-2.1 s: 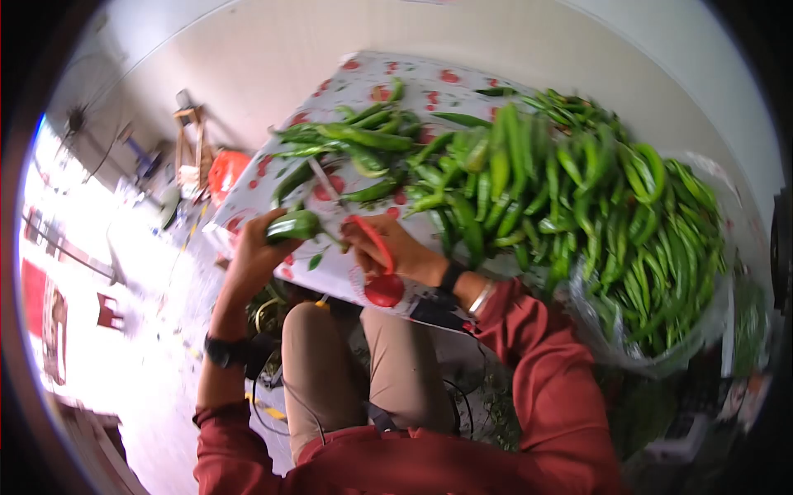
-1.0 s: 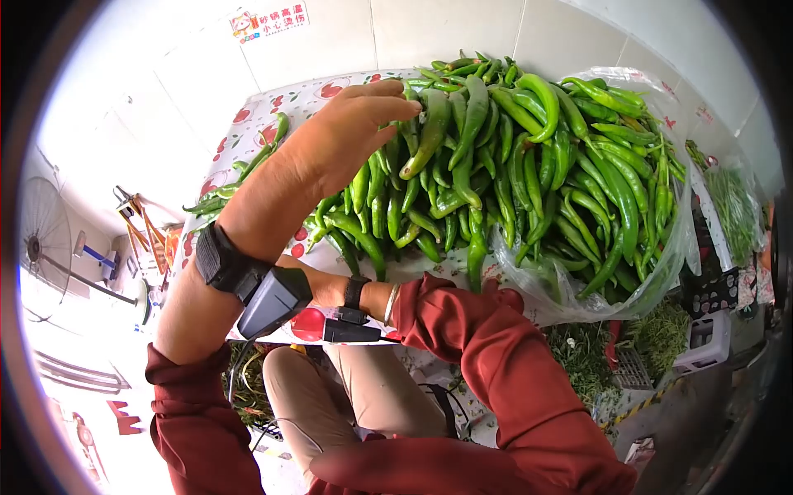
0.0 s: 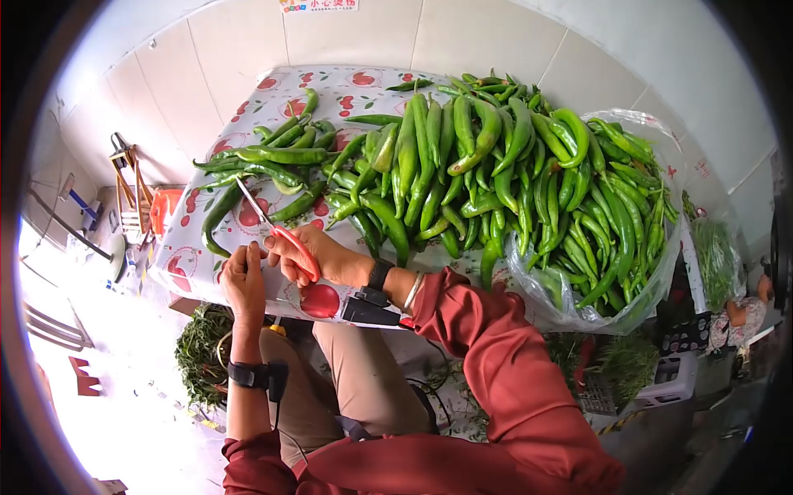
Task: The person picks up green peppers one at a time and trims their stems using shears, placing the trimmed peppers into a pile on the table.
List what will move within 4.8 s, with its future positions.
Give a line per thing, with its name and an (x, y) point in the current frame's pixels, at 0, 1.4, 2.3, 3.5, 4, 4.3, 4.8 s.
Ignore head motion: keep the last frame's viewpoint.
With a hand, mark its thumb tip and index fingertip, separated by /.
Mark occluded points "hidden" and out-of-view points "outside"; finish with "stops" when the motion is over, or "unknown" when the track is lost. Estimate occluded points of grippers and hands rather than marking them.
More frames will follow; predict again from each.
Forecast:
red-handled shears: (273, 228) (288, 251) (278, 236) (275, 226) stops
handful of green peppers: (483, 136) (494, 135) (301, 142) hidden hidden hidden hidden
dark green curved pepper: (217, 213) (217, 213) (217, 213) (222, 210) (199, 234) (180, 236) (208, 235)
left hand: (252, 244)/(258, 258) (486, 111)/(520, 106) (309, 110)/(305, 106) (225, 217)/(224, 212) (208, 253)/(208, 237) (195, 261)/(175, 233) (215, 261)/(193, 228)
right hand: (272, 238)/(275, 262) (273, 252)/(275, 263) (269, 250)/(267, 262) (270, 234)/(276, 263) (275, 232)/(264, 256) stops

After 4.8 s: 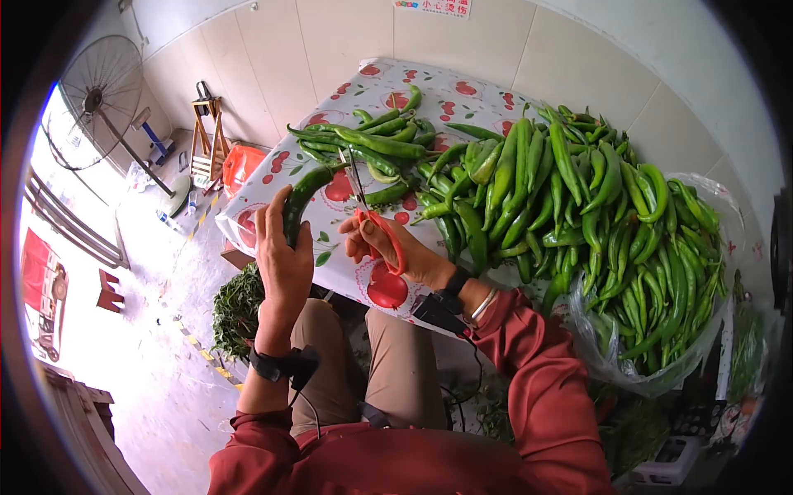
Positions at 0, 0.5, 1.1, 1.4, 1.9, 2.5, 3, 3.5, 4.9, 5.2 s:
red-handled shears: (365, 208) (364, 207) (382, 198) (380, 196) (380, 196) (373, 203) stops
dark green curved pepper: (301, 198) (309, 204) (303, 178) (322, 158) hidden hidden hidden hidden hidden hidden
bunch of green peppers: hidden hidden hidden hidden (325, 160) (294, 184) (305, 192) (310, 194) (315, 212) (300, 206)
left hand: (300, 225)/(287, 187) (309, 236)/(294, 199) (277, 190)/(289, 168) (296, 160)/(317, 138) (304, 163)/(310, 150) (282, 191)/(284, 161) (283, 203)/(285, 168) (286, 206)/(288, 171) (292, 217)/(302, 181) (294, 214)/(295, 187)
right hand: (366, 222)/(342, 233) (369, 211)/(345, 236) (381, 194)/(364, 231) (380, 195)/(362, 231) (380, 196)/(368, 236) (373, 207)/(352, 231) (363, 224)/(348, 230) (361, 221)/(351, 227) (365, 214)/(353, 239) (370, 211)/(360, 241)

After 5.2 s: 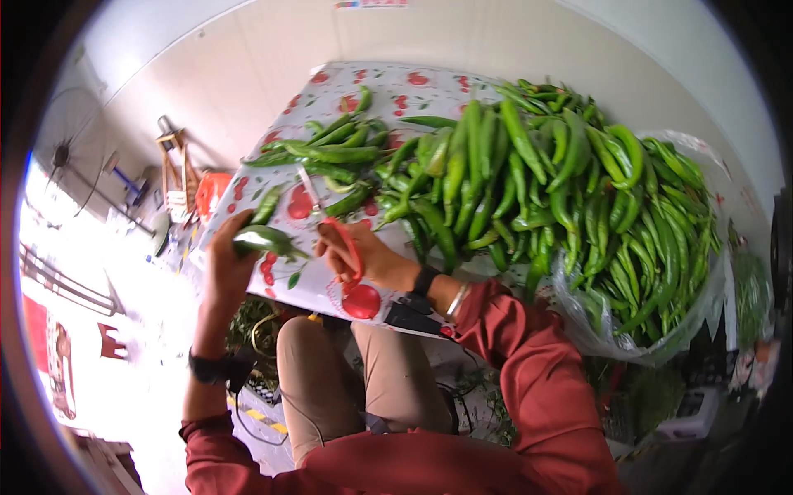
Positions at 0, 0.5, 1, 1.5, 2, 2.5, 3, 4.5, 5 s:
red-handled shears: (325, 220) (332, 228) (327, 229) (323, 230) (294, 269) (292, 291) (291, 287) (300, 281) (300, 282)
bunch of green peppers: (260, 233) (389, 106) (554, 146) (537, 138) stops
bunch of three green peppers: hidden hidden hidden hidden (360, 151) (360, 151) (357, 164) (304, 177) (305, 182)
left hand: (255, 242)/(251, 216) (413, 117)/(421, 125) (540, 146)/(547, 138) (405, 88)/(410, 76) (311, 140)/(316, 123) (348, 193)/(353, 141) (324, 186)/(346, 157) (295, 207)/(305, 194) (303, 216)/(305, 201)
right hand: (324, 227)/(323, 258) (320, 228)/(319, 254) (337, 256)/(330, 257) (318, 245)/(313, 256) (304, 286)/(314, 275) (307, 304)/(314, 285) (309, 302)/(316, 282) stops

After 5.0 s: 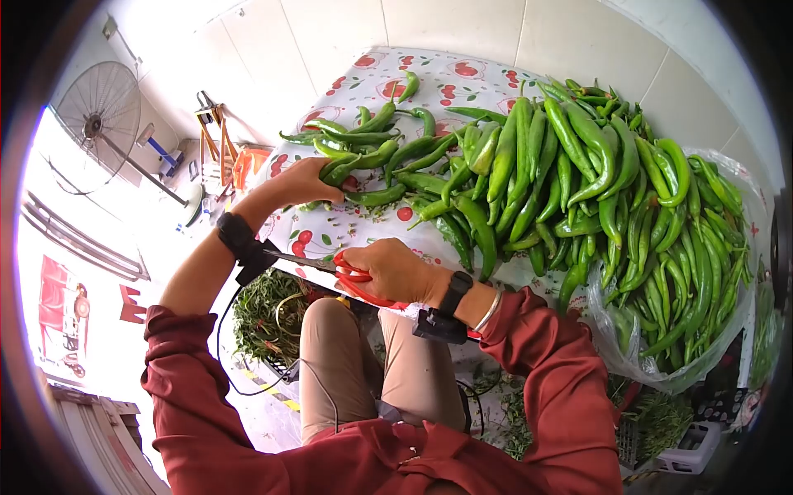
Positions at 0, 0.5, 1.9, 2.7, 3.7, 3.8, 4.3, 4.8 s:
red-handled shears: (332, 266) (333, 261) (352, 340) (359, 355) stops
bunch of three green peppers: (347, 165) (363, 156) (272, 348) (295, 370) (304, 374) (305, 372) (317, 372) (322, 373)
left hand: (341, 199)/(345, 183) (351, 176)/(344, 151) (288, 347)/(303, 336) (308, 364)/(320, 356) (317, 371)/(327, 362) (318, 371)/(328, 362) (332, 375)/(337, 355) (337, 380)/(341, 357)
right hand: (344, 284)/(347, 267) (344, 275)/(347, 265) (346, 361)/(344, 351) (346, 365)/(354, 362) (354, 357)/(362, 366) (354, 358)/(362, 368) (362, 367)/(373, 353) (355, 366)/(369, 359)

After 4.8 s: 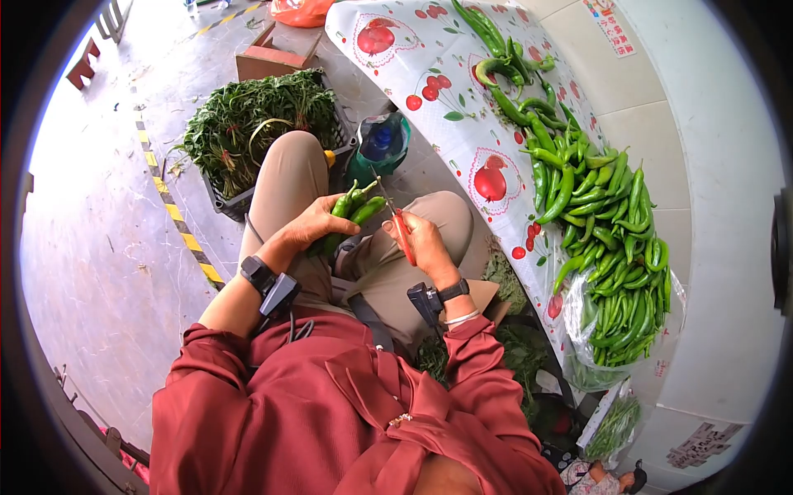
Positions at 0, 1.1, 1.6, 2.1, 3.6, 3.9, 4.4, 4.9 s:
red-handled shears: (395, 214) (388, 221) (493, 229) (583, 254) stops
bunch of three green peppers: (348, 214) hidden (350, 196) (521, 110) (650, 219) stops
right hand: (385, 226)/(392, 227) (383, 238)/(393, 239) (478, 234)/(476, 228) (572, 246)/(562, 244) (567, 246)/(559, 245) stops

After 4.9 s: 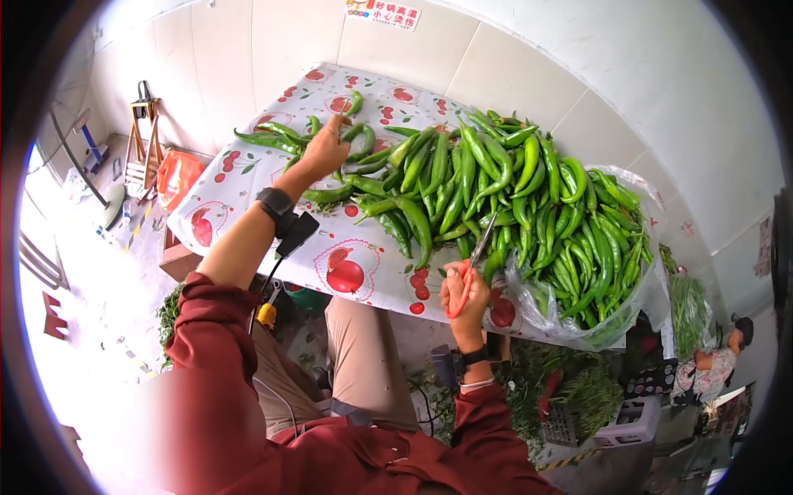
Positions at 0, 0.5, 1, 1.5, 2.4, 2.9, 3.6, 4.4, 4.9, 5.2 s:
curved green pepper: (328, 194) (328, 194) (336, 194) (328, 183) (346, 190) (333, 191) (488, 102) hidden hidden hidden
slender green pepper: hidden (311, 153) (323, 190) (308, 180) (321, 207) (310, 207) (372, 72) (325, 154) (312, 133) (310, 128)
left hand: (344, 145)/(346, 121) (297, 165)/(302, 148) (315, 200)/(320, 182) (306, 197)/(309, 180) (337, 205)/(354, 196) (324, 206)/(339, 193) (391, 67)/(390, 69) (313, 163)/(325, 151) (316, 148)/(308, 134) (316, 147)/(308, 145)

